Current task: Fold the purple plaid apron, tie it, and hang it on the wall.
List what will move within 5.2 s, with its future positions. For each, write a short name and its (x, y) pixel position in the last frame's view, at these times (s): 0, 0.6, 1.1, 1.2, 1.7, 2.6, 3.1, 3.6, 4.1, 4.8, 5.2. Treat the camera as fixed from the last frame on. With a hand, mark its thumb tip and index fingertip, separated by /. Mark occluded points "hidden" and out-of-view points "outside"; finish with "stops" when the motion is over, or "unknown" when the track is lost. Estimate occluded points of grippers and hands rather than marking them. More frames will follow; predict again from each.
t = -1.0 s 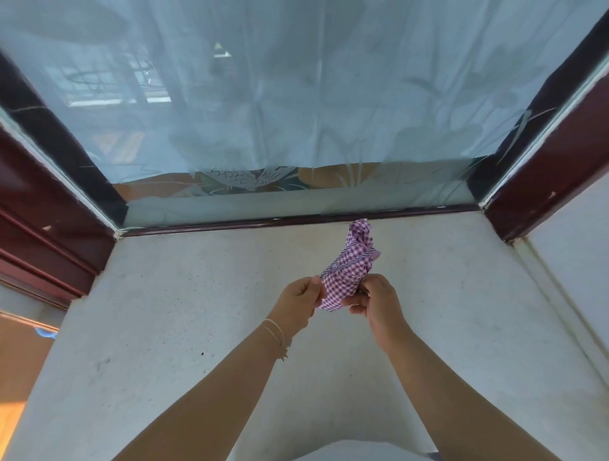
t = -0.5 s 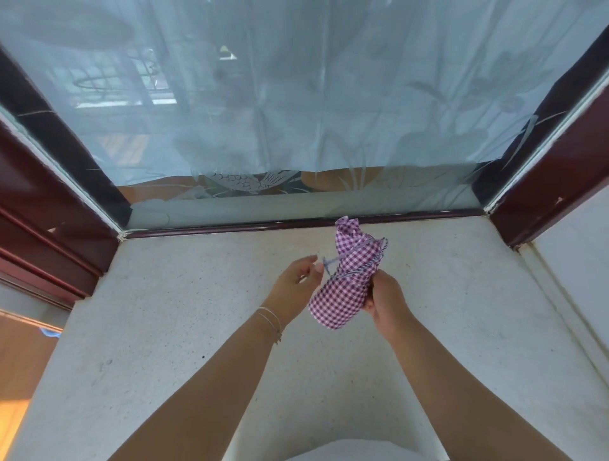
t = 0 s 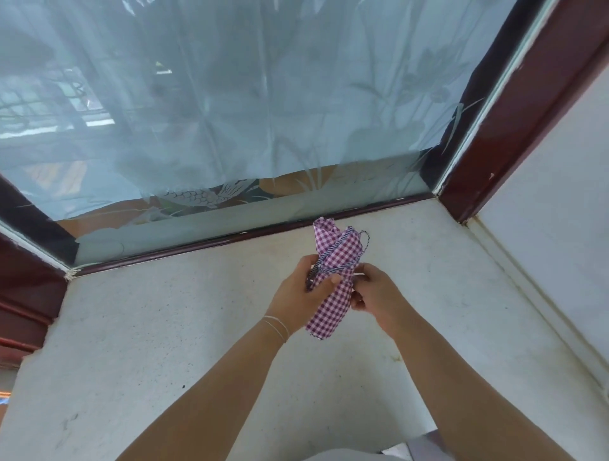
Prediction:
purple plaid apron: (337, 271) (387, 307) (414, 293) (416, 292) (433, 313) (457, 343) (479, 299) (480, 278) (486, 287) (508, 274) (516, 280)
left hand: (338, 271)/(324, 254) (364, 267)/(363, 279) (404, 292)/(417, 306) (422, 305)/(433, 319) (444, 319)/(438, 277) (457, 281)/(478, 279) (494, 230)/(496, 210) (505, 227)/(485, 235) (514, 236)/(514, 228) (558, 213)/(548, 209) (531, 205)/(536, 201)
right hand: (352, 272)/(346, 270) (422, 271)/(413, 283) (429, 302)/(418, 303) (423, 308)/(423, 313) (436, 291)/(429, 301) (471, 253)/(476, 265) (481, 240)/(485, 260) (479, 224)/(483, 243) (535, 200)/(530, 226) (542, 193)/(540, 207) (547, 196)/(554, 207)

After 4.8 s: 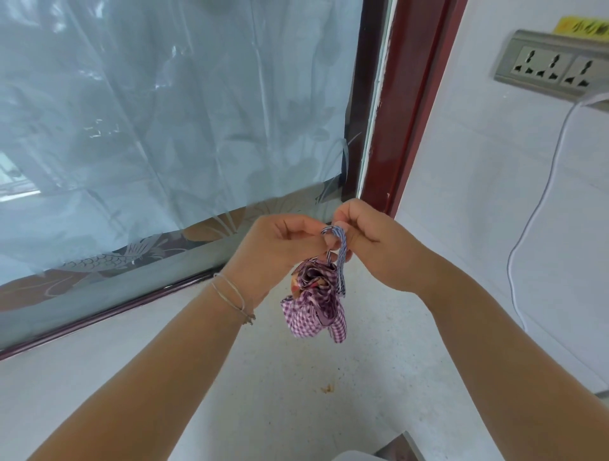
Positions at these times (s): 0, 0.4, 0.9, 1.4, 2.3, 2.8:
purple plaid apron: (316, 299) (318, 305) (308, 308) (345, 287) (510, 64) (547, 27)
left hand: (336, 241)/(338, 236) (327, 234)/(326, 232) (335, 228)/(323, 227) (357, 217)/(366, 226) outside outside
right hand: (334, 223)/(335, 236) (327, 228)/(329, 236) (334, 225)/(330, 219) (397, 185)/(385, 199) outside outside

